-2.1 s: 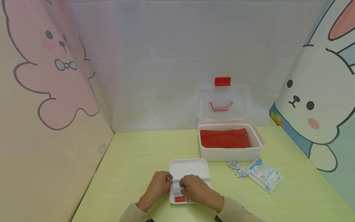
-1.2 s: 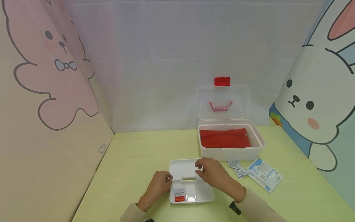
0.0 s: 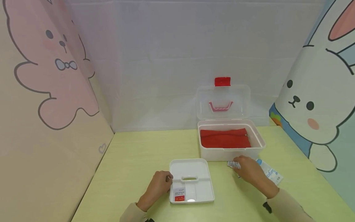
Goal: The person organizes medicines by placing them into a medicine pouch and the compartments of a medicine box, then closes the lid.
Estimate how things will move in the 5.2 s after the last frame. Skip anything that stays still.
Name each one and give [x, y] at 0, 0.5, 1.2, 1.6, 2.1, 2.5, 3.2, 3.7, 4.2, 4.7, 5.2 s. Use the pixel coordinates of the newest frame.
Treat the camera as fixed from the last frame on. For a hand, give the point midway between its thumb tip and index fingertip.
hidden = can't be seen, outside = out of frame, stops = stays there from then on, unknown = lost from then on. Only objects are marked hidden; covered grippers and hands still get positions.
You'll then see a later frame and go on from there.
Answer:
white adhesive bandage strip: hidden hidden hidden [233, 164] [232, 165] [232, 165] [225, 163] [217, 160] [203, 164] [193, 176] [191, 187]
right hand: [233, 167] [235, 170] [237, 170] [237, 169] [237, 168] [237, 163] [227, 158] [219, 154] [204, 157] [193, 170] [191, 179]

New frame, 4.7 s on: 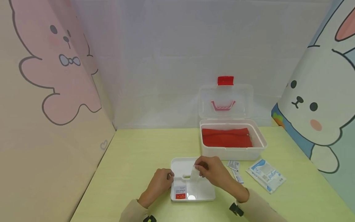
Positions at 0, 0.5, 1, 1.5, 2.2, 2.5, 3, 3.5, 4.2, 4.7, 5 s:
white adhesive bandage strip: [195, 174] [192, 185] stops
right hand: [195, 169] [192, 178] [191, 180] [191, 181] [191, 178] [197, 172] [213, 166] [228, 167] [235, 180] [237, 182] [239, 182]

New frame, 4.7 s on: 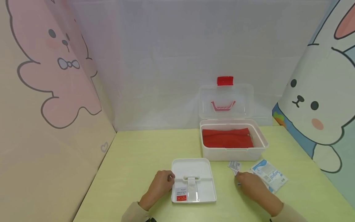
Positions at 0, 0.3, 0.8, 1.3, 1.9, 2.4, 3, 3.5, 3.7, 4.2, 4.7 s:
white adhesive bandage strip: [237, 175] [236, 174] [235, 173] [234, 170] [232, 171] [218, 166] [200, 174] [192, 185] [191, 187] stops
right hand: [238, 183] [240, 183] [238, 182] [236, 172] [232, 166] [218, 161] [200, 167] [191, 178] stops

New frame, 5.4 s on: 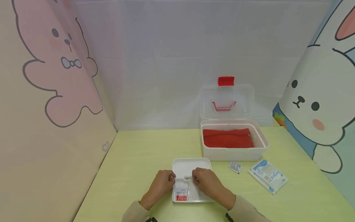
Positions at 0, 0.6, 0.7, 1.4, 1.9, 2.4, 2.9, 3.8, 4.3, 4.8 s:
right hand: [194, 181] [194, 181] [194, 180] [203, 168] [216, 165] [228, 166] [231, 168] [233, 171] [233, 170] [236, 165]

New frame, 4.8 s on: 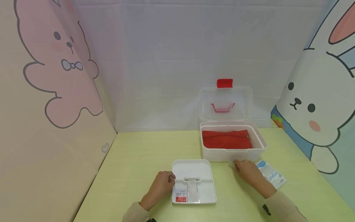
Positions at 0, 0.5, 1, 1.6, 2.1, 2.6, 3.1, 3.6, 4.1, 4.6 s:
small red and white wipe sachet: [232, 164] [231, 162] [223, 162] [212, 172] [206, 183] [206, 188] [206, 195] stops
right hand: [235, 166] [231, 161] [224, 161] [214, 170] [207, 181] [206, 186] [205, 190] [204, 191] [203, 192] [205, 186]

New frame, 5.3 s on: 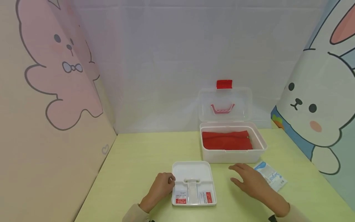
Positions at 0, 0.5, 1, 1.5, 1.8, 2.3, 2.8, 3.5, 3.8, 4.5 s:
blue and white dressing packet: [271, 176] [271, 176] [265, 173] [264, 173] [267, 171] [264, 166] [249, 164] [217, 169] [204, 169] [191, 174]
right hand: [230, 174] [253, 174] [262, 176] [262, 174] [266, 173] [267, 168] [250, 164] [219, 167] [207, 170] [194, 174]

